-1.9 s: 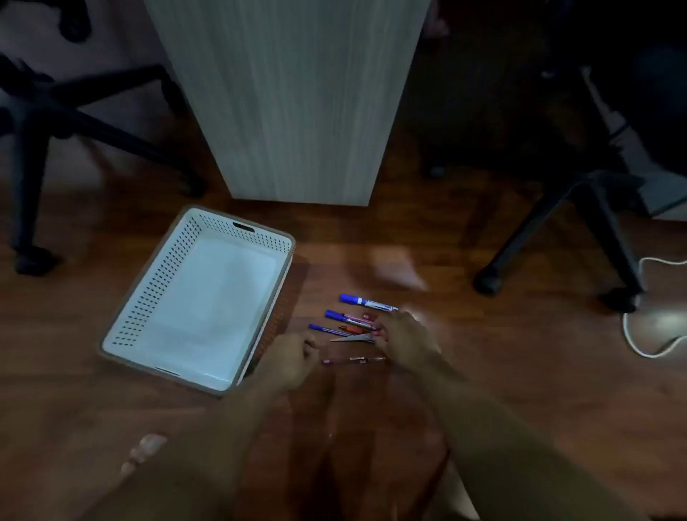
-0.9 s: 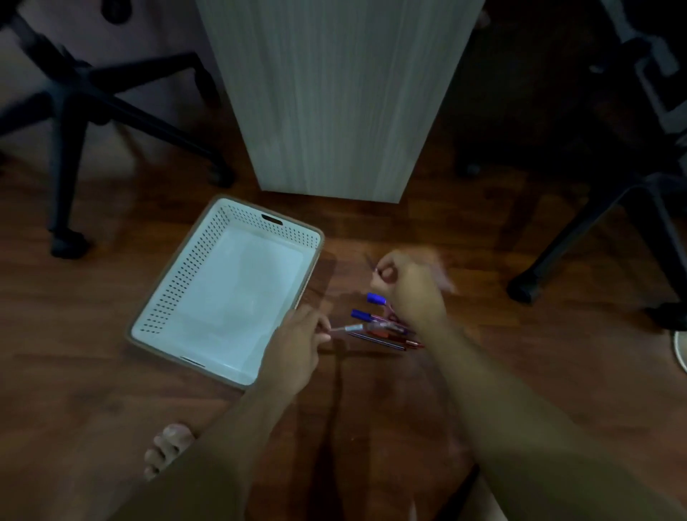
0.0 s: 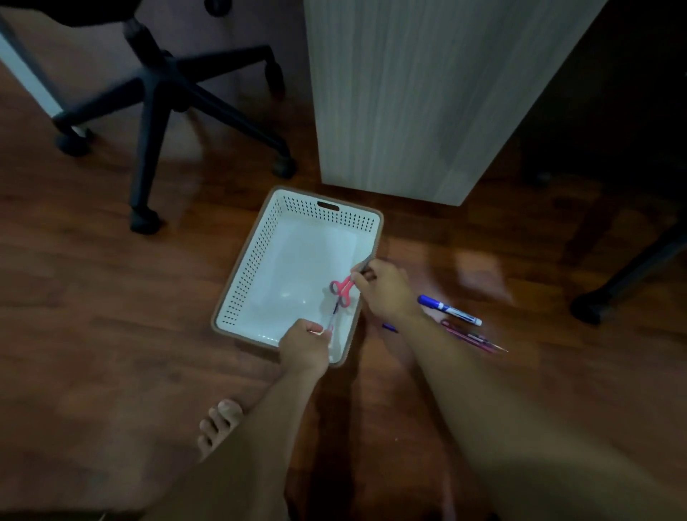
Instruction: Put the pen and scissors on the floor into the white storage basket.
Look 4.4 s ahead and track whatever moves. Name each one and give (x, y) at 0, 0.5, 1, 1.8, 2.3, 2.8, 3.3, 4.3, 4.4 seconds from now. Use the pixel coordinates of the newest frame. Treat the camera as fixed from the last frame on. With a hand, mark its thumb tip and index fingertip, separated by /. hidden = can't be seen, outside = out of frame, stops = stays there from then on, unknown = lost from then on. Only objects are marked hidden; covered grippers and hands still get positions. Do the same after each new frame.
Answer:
pink-handled scissors: (347, 285) (366, 280) (360, 282) stops
clear pen with pink cap: (333, 315) (353, 305) (355, 316) stops
thin blue ballpoint pen: (395, 330) (395, 330) (395, 330) (432, 362) (429, 401) (420, 312) (331, 314) (323, 311) (323, 311)
red pen: (456, 342) (456, 342) (456, 342) (458, 343) (477, 339) (475, 270) (374, 307) (388, 315) (388, 315)
slim blue-capped marker: (440, 326) (440, 326) (440, 326) (440, 326) (440, 326) (440, 326) (440, 326) (435, 342) (435, 343)
left hand: (328, 329)/(321, 332) (344, 308)/(338, 316) (420, 322)/(415, 319) (402, 353)/(410, 345) (413, 405)/(413, 383) (416, 320)/(413, 315) (329, 296)/(318, 302) (402, 343)/(413, 330) (402, 341)/(409, 331)
right hand: (357, 274)/(356, 276) (382, 271)/(380, 268) (453, 321)/(451, 322) (469, 358)/(464, 348) (475, 363)/(477, 347) (445, 295)/(454, 294) (365, 309)/(376, 316) (476, 353)/(476, 338) (478, 352)/(476, 338)

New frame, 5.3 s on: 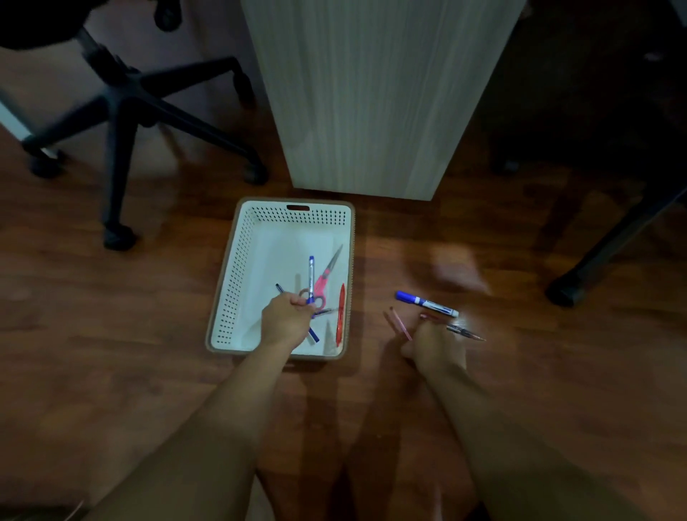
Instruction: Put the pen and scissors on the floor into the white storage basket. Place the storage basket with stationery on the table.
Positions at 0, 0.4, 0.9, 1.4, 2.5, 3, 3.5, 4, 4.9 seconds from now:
white storage basket: (283, 278) (283, 278) (283, 278) (283, 278) (291, 278) (327, 276) (347, 270) (346, 149) hidden
slim blue-capped marker: (311, 281) (291, 302) outside stops
solid pink pen: (403, 325) (344, 273) outside stops
thick blue-capped whiteboard marker: (426, 304) (426, 304) (426, 304) (423, 305) outside stops
clear pen with pink cap: (457, 330) (457, 330) (457, 330) (457, 328) outside stops
left hand: (314, 303)/(307, 307) (300, 297)/(297, 298) (384, 273)/(390, 269) (407, 324)/(403, 317) (248, 295)/(225, 286) (273, 312)/(259, 293) (292, 286)/(294, 308) (165, 153)/(193, 221) unknown
right hand: (409, 350)/(418, 345) (340, 287)/(352, 304) (436, 319)/(446, 310) (451, 353)/(461, 349) (336, 292)/(339, 294) (383, 280)/(398, 273) (402, 271)/(392, 277) (511, 140)/(476, 166) unknown

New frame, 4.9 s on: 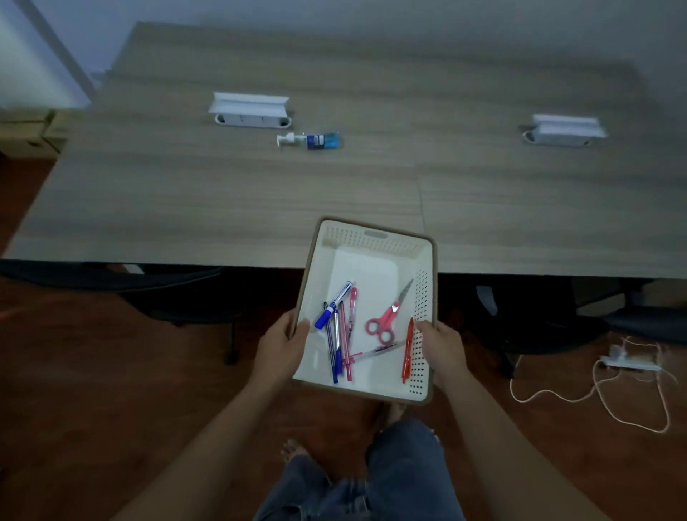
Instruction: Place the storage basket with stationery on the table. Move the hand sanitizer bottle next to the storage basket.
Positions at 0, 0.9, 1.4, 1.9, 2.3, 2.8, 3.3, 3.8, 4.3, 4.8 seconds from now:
white storage basket: (367, 310) (388, 184) (391, 156) (406, 136) (412, 129) (407, 133) (401, 140) (402, 127) stops
blue hand sanitizer pump bottle: (313, 141) (313, 141) (313, 141) (313, 141) (313, 141) (313, 141) (313, 141) (316, 132) (324, 105) (333, 90)
left hand: (307, 320)/(311, 314) (345, 209)/(350, 201) (336, 152)/(337, 166) (352, 110)/(354, 126) (367, 111)/(370, 115) (368, 118)/(369, 121) (338, 126)/(341, 135) (282, 123)/(281, 128) (313, 81)/(311, 83) (333, 68)/(321, 71)
right hand: (420, 326)/(412, 323) (446, 185)/(444, 188) (459, 135)/(461, 140) (465, 129)/(462, 140) (467, 124)/(464, 133) (453, 129)/(453, 136) (430, 125)/(444, 119) (330, 116)/(328, 110) (329, 113)/(332, 100) (367, 103)/(377, 96)

